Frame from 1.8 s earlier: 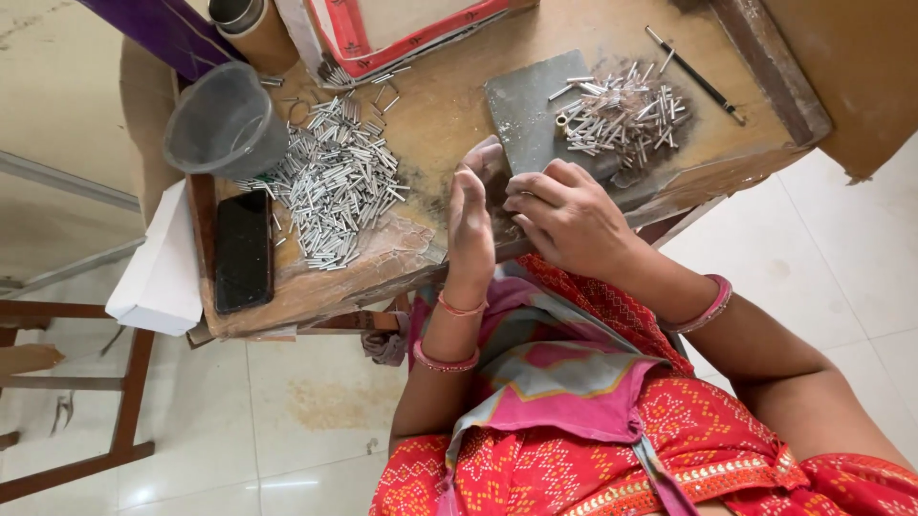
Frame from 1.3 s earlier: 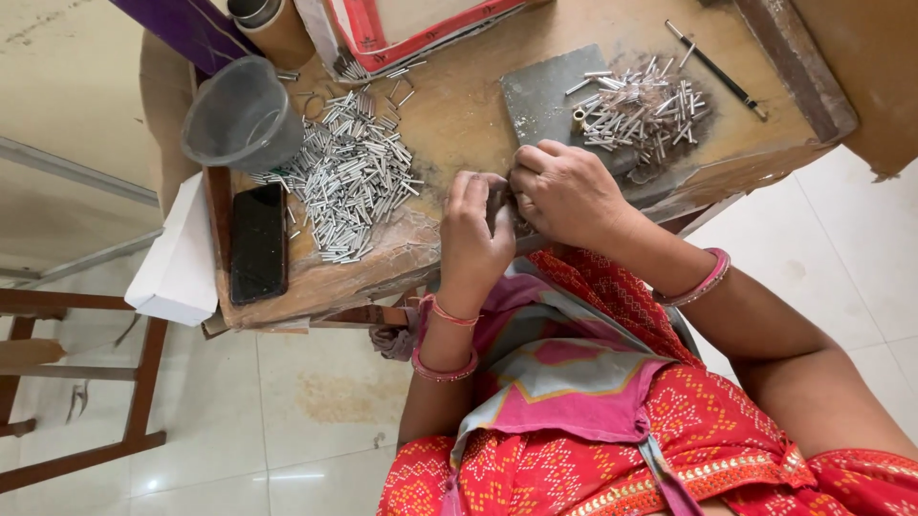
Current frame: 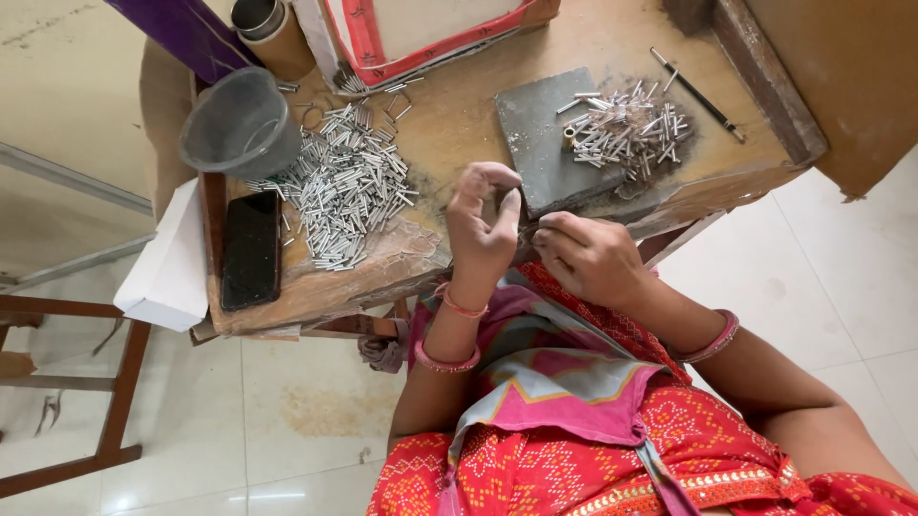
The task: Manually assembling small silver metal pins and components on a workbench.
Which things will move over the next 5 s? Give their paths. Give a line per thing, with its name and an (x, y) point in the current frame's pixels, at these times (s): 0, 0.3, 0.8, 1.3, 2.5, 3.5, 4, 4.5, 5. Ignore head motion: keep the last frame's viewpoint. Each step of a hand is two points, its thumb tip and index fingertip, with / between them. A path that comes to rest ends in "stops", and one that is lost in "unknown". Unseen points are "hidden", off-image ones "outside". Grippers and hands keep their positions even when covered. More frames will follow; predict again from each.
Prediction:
small brass tube tool: (568, 136) (568, 136) (568, 136) (564, 136) (536, 190) (549, 173) stops
left hand: (511, 188)/(506, 182) (547, 254)/(559, 231) (566, 222)/(569, 223) (569, 142)/(566, 129) (550, 187)/(541, 178) (566, 201)/(557, 199) (547, 230)/(545, 233) (444, 180)/(440, 173) (578, 211)/(579, 197)
right hand: (542, 252)/(540, 238) (565, 247)/(557, 243) (582, 229)/(582, 215) (599, 190)/(602, 184) (563, 191)/(548, 156) (586, 195)/(585, 186) (572, 234)/(569, 218) (575, 232)/(574, 219) (607, 198)/(598, 199)

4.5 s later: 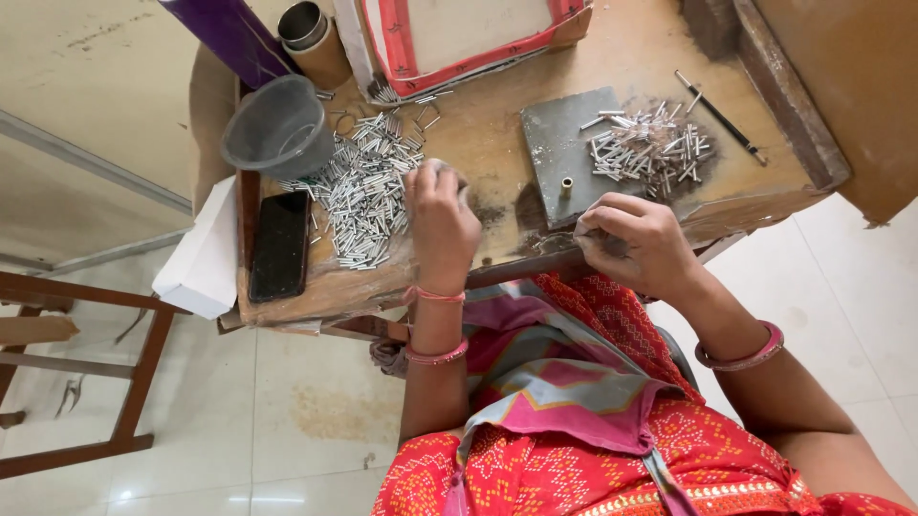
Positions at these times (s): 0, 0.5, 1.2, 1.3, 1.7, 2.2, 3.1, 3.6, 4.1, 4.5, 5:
small silver pin: hidden (596, 211) (592, 223) (598, 227) (605, 234) (600, 230) (600, 228) (607, 241) (584, 216) (568, 193) hidden
left hand: (465, 189)/(461, 182) (590, 219)/(592, 204) (592, 236)/(598, 230) (594, 237)/(584, 228) (599, 242)/(585, 235) (595, 240)/(581, 233) (594, 238)/(578, 232) (600, 242)/(586, 247) (580, 224)/(568, 230) (571, 229)/(552, 194) (530, 210)/(525, 199)
right hand: (587, 241)/(587, 228) (619, 209)/(610, 210) (624, 244)/(622, 233) (630, 237)/(629, 228) (632, 239)/(628, 231) (611, 239)/(614, 219) (613, 231)/(625, 219) (611, 237)/(618, 228) (593, 226)/(596, 214) (583, 186)/(588, 186) (560, 203)/(551, 185)

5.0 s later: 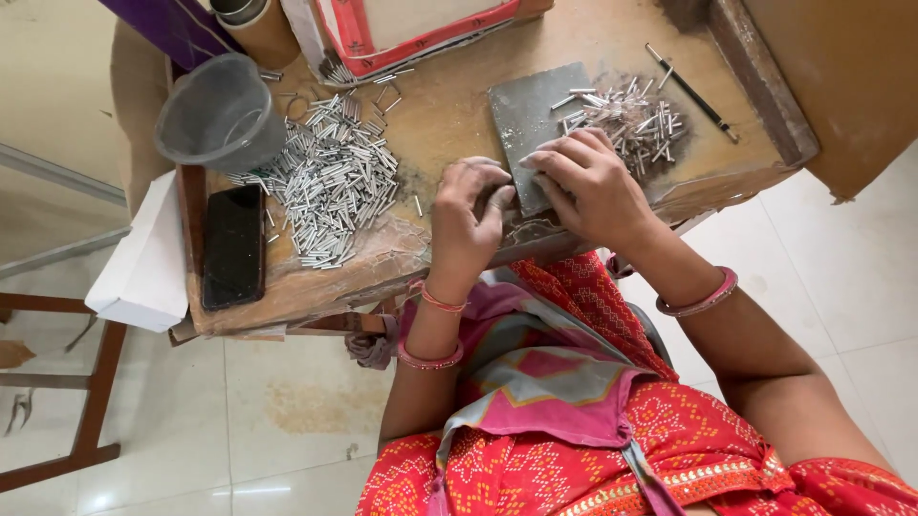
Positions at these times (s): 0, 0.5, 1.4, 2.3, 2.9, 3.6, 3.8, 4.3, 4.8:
left hand: (509, 191)/(504, 179) (467, 168)/(483, 160) (499, 201)/(496, 192) (515, 206)/(532, 189) (548, 216)/(551, 210) (453, 193)/(445, 194) (470, 200)/(461, 198) (542, 209)/(541, 214) (561, 160)/(548, 148)
right hand: (542, 183)/(532, 163) (513, 206)/(505, 185) (530, 195)/(531, 176) (549, 236)/(551, 222) (573, 227)/(585, 208) (524, 213)/(525, 199) (516, 219)/(510, 195) (557, 212)/(562, 201) (584, 192)/(582, 185)

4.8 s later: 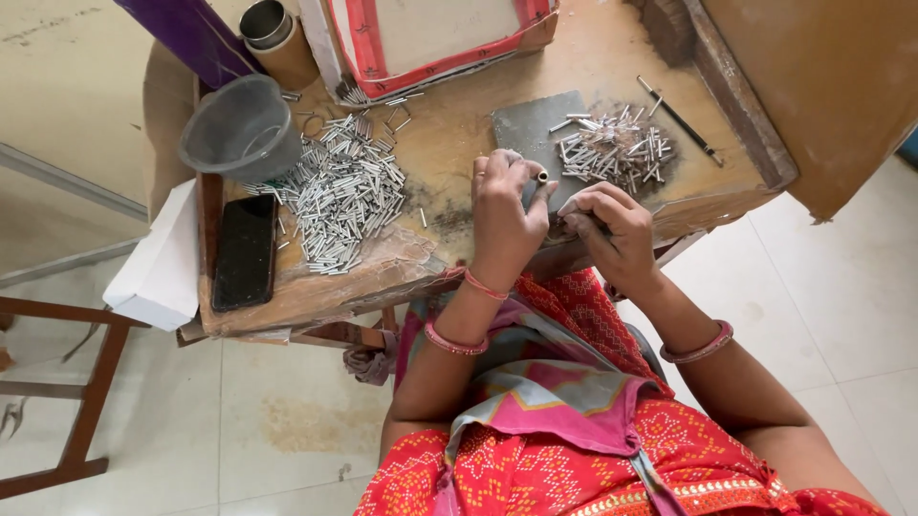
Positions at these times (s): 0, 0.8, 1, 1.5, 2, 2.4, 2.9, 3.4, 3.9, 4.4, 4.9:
small brass tube tool: (542, 179) (531, 208) (537, 202) (531, 206) (539, 199) (546, 193) stops
small silver pin: (423, 218) (423, 218) (423, 218) (423, 218) (423, 218) (423, 218) (423, 218) (424, 219) (487, 226) (571, 235) (572, 247)
left hand: (551, 185)/(539, 174) (546, 204)/(537, 191) (550, 203)/(540, 191) (548, 201)/(537, 191) (561, 212)/(551, 202) (527, 216)/(521, 218) (548, 234)/(545, 235) (423, 222)/(433, 209) (527, 229)/(536, 217) (558, 236)/(566, 229) (564, 259)/(573, 247)
right hand: (572, 214)/(570, 208) (547, 201)/(542, 176) (558, 203)/(543, 168) (553, 186)/(548, 163) (577, 191)/(575, 192) (593, 210)/(592, 206) (556, 249)/(565, 224) (572, 240)/(576, 231) (568, 237)/(573, 225) (586, 232)/(582, 232) (590, 263)/(584, 252)

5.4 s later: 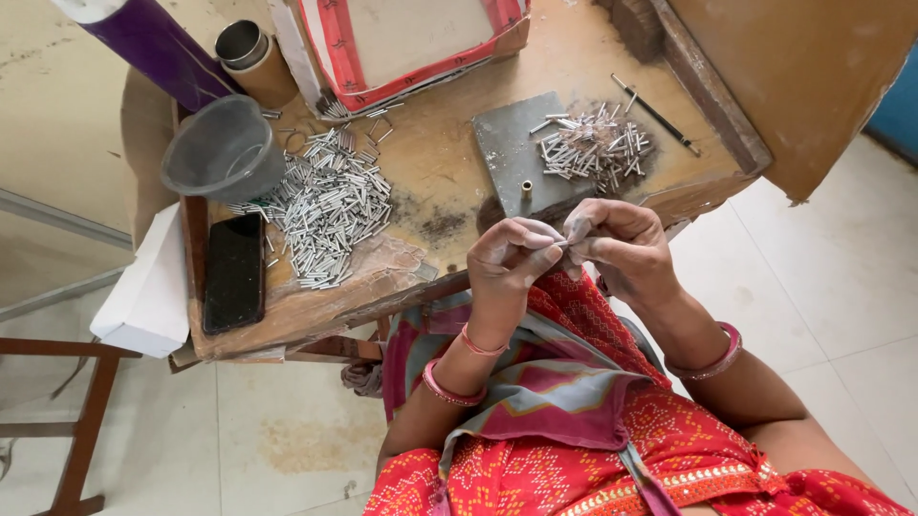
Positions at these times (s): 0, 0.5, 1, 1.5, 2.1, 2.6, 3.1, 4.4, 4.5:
small silver pin: (562, 244) (555, 239) (559, 249) (559, 251) (561, 256) (531, 232) hidden hidden hidden
left hand: (556, 248)/(539, 243) (551, 251)/(536, 250) (556, 252)/(547, 249) (555, 255)/(543, 253) (565, 263)/(553, 264) (535, 240)/(523, 247) (498, 242)/(488, 200) (486, 238)/(479, 228) (485, 233)/(478, 231)
right hand: (587, 244)/(581, 238) (567, 249)/(571, 238) (580, 249)/(578, 240) (575, 253)/(583, 241) (574, 263)/(579, 251) (545, 247)/(545, 234) (535, 199)/(547, 165) (497, 240)/(490, 222) (495, 232)/(491, 220)

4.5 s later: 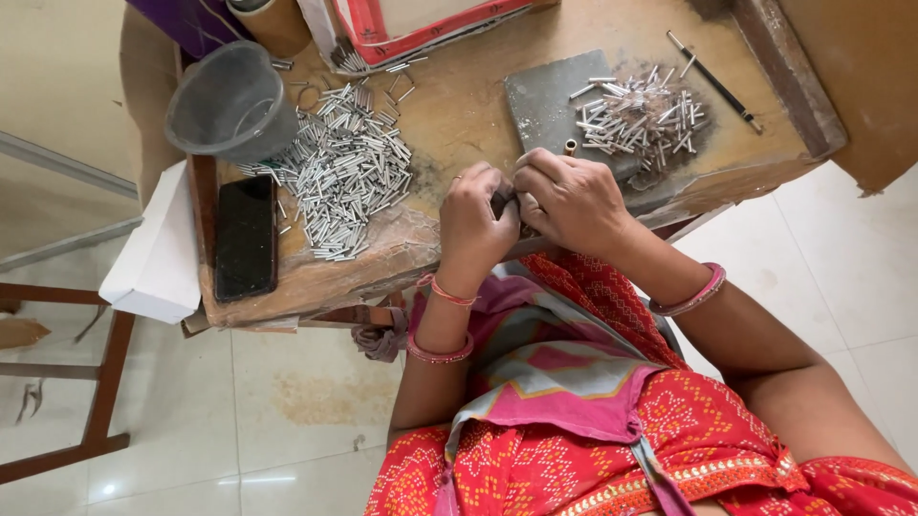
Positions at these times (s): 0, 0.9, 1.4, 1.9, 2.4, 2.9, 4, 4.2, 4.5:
small silver pin: hidden hidden hidden (526, 205) (583, 220) (579, 230) (587, 223) (589, 226) (596, 222)
left hand: (511, 199)/(503, 196) (548, 219)/(544, 221) (420, 190)/(421, 184) (511, 210)/(518, 202) (576, 223)/(584, 215) (578, 244)/(590, 236) (580, 232)/(564, 230) (583, 236)/(570, 233) (587, 232)/(573, 228)
right hand: (523, 199)/(520, 185) (564, 232)/(565, 211) (564, 221)/(572, 214) (560, 218)/(566, 214) (599, 208)/(591, 212) (619, 243)/(604, 232) (602, 229)/(607, 220) (601, 235)/(598, 216) (618, 230)/(621, 218)

